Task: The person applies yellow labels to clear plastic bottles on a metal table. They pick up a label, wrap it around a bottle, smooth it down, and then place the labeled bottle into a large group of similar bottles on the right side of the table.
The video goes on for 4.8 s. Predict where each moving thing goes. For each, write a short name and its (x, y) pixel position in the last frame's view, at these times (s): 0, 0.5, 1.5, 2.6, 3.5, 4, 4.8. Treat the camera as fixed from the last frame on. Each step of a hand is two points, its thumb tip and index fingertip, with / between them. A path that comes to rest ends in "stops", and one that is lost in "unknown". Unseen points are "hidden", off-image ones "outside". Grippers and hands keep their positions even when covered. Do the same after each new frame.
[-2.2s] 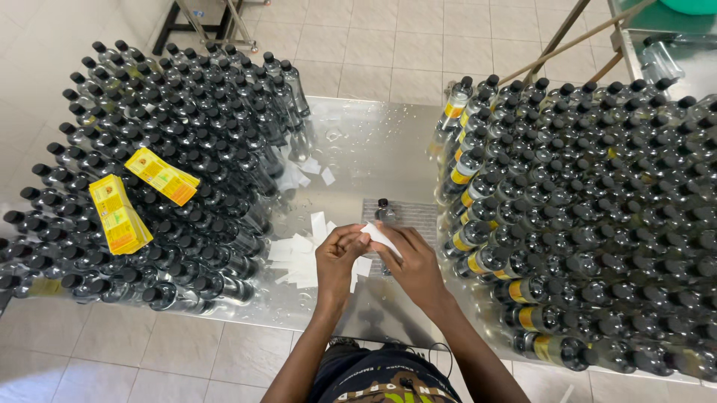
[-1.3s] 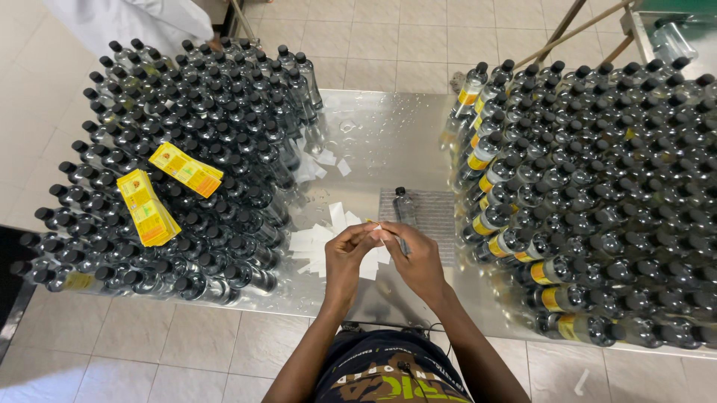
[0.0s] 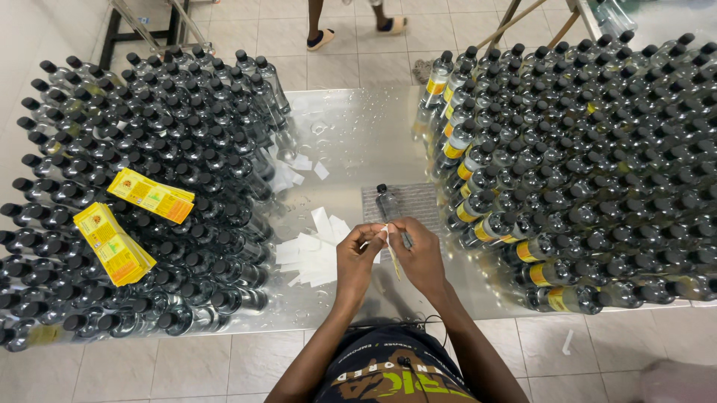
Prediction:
yellow bottle label: (391, 246) (395, 227) (411, 232) (401, 231) (390, 230) (389, 234) (389, 227)
white label backing strip: hidden (375, 221) (393, 240) (341, 235) (310, 248) stops
left hand: (385, 233)/(385, 227) (364, 228)/(364, 222) (378, 231)/(375, 221) (311, 231)/(315, 225) (385, 228)/(387, 227) (382, 231)/(379, 233) (382, 226)/(376, 234)
right hand: (390, 225)/(390, 226) (411, 235)/(405, 239) (429, 230)/(425, 225) (433, 230)/(430, 226) (430, 253)/(412, 250) (432, 252)/(425, 241) (400, 221)/(402, 225)

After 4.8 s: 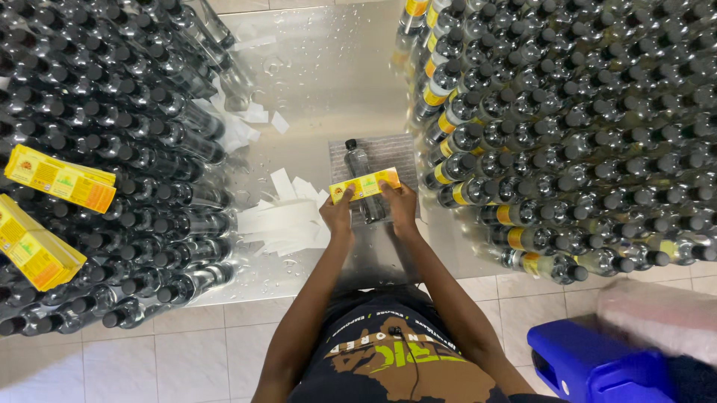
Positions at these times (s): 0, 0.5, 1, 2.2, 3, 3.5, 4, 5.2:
clear plastic bottle with black cap: (363, 179) (363, 179) (363, 179) (362, 181) (333, 226) (363, 244) (349, 216) (341, 215)
yellow bottle label: (365, 185) (365, 178) (364, 176) (362, 177) (336, 228) (372, 251) hidden (347, 214)
left hand: (358, 184)/(351, 192) (357, 177)/(348, 186) (355, 178)/(347, 185) (359, 176)/(350, 182) (321, 171)/(318, 137) (358, 181)/(362, 156) (340, 181)/(341, 149) (315, 160)/(329, 167)
right hand: (377, 180)/(379, 183) (379, 171)/(382, 173) (378, 170)/(380, 173) (373, 174)/(383, 176) (360, 262)/(357, 203) (366, 193)/(380, 144) (346, 224)/(375, 163) (356, 231)/(354, 219)

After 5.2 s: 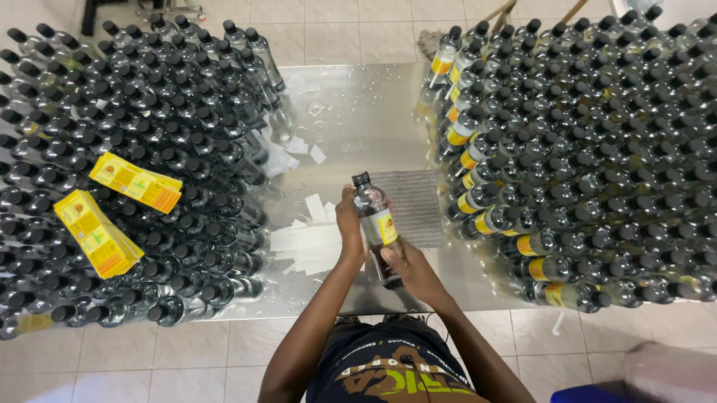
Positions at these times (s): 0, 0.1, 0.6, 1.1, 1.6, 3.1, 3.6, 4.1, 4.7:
clear plastic bottle with black cap: (379, 227) (378, 224) (392, 218) (406, 183) (432, 92) (442, 84) stops
yellow bottle label: (383, 227) (380, 226) (393, 219) (399, 190) (431, 90) (443, 84) stops
clear plastic bottle with black cap: hidden hidden hidden hidden hidden (307, 136) (402, 204) (399, 206) (396, 198)
yellow bottle label: hidden hidden hidden hidden hidden (111, 178) (98, 177) (117, 175) (344, 199)
left hand: (357, 180)/(365, 190) (352, 179)/(365, 188) (385, 198)/(377, 180) (423, 198)/(404, 159) (279, 241)/(247, 216) (135, 208)/(132, 201) (85, 197)/(87, 190) (167, 197)/(156, 188) (333, 204)/(326, 192)
right hand: (387, 248)/(383, 240) (374, 250)/(387, 237) (393, 247)/(399, 220) (411, 177)/(419, 161) (440, 78)/(451, 69) (303, 137)/(311, 121) (393, 193)/(411, 204) (383, 198)/(406, 193) (351, 215)/(356, 189)

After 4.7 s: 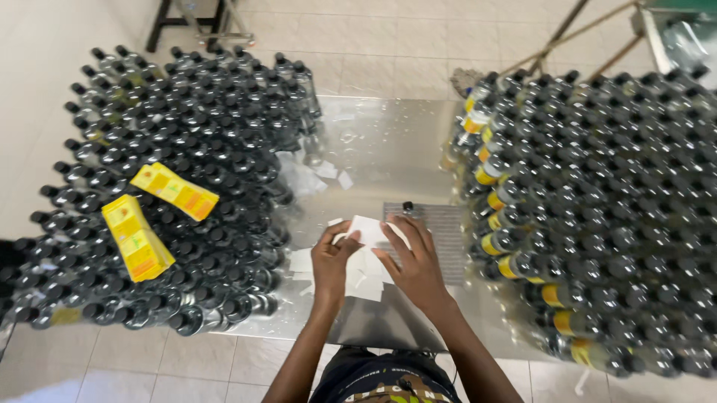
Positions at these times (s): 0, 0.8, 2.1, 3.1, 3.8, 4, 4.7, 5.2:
yellow bottle label: (367, 232) (445, 261) (437, 262) (418, 269) (432, 289) (421, 270) (421, 265) (430, 261)
left hand: (357, 236)/(351, 223) (432, 261)/(428, 251) (428, 265)/(421, 253) (415, 262)/(416, 259) (427, 266)/(428, 262) (392, 251)/(395, 244) (411, 258)/(405, 243) (415, 265)/(424, 262)
right hand: (373, 249)/(381, 224) (442, 272)/(453, 250) (428, 274)/(438, 251) (419, 275)/(425, 259) (441, 261)/(443, 263) (460, 277)/(458, 276) (441, 264)/(436, 262) (429, 266)/(424, 266)

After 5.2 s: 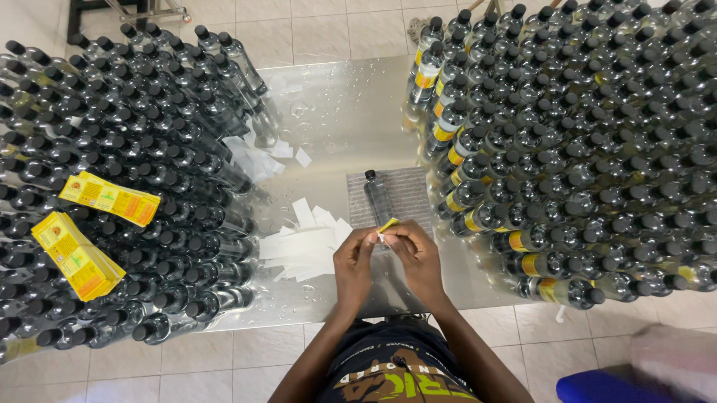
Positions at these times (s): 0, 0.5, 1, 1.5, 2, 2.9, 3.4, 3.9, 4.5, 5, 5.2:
yellow bottle label: (388, 227) (384, 223) (377, 229) (401, 227) (395, 222) (387, 225) (383, 209) stops
white label backing strip: hidden (360, 217) (353, 220) (294, 240) stops
left hand: (373, 234)/(382, 230) (332, 222)/(349, 220) (364, 232)/(372, 239) (287, 236)/(288, 236) (398, 238)/(389, 217) (372, 224)/(368, 229) (368, 209)/(365, 215) stops
right hand: (386, 234)/(382, 234) (402, 227)/(399, 226) (395, 238)/(391, 235) (435, 231)/(431, 230) (412, 224)/(410, 222) (396, 222)/(402, 223) (390, 203)/(397, 204) (388, 201)/(396, 203) (387, 203)/(395, 204) stops

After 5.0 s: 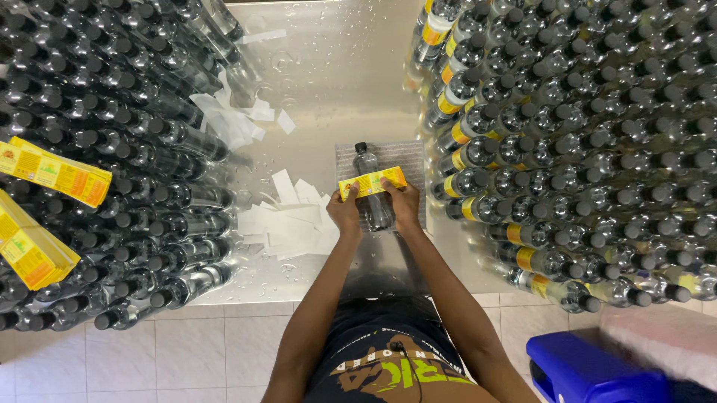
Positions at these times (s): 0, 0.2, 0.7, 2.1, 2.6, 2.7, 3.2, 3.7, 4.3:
clear plastic bottle with black cap: (371, 185) (371, 185) (367, 188) (308, 295) (310, 264) (318, 263) (328, 311) (317, 276) (321, 251)
yellow bottle label: (373, 182) (374, 181) (369, 185) (342, 272) (343, 234) (344, 232) (351, 256) (336, 238) (341, 231)
left hand: (360, 182)/(356, 188) (363, 181)/(359, 187) (353, 189)/(354, 195) (331, 198)/(339, 181) (316, 188)/(321, 166) (310, 183)/(314, 159) (298, 176)/(319, 147) (300, 187)/(319, 185) (281, 179)/(307, 184)
right hand: (378, 179)/(386, 181) (376, 179)/(384, 181) (366, 213)/(415, 183) (340, 236)/(374, 168) (322, 248)/(371, 177) (326, 247)/(371, 183) (364, 297)/(335, 286) (331, 285)/(327, 293) (325, 270)/(356, 239)

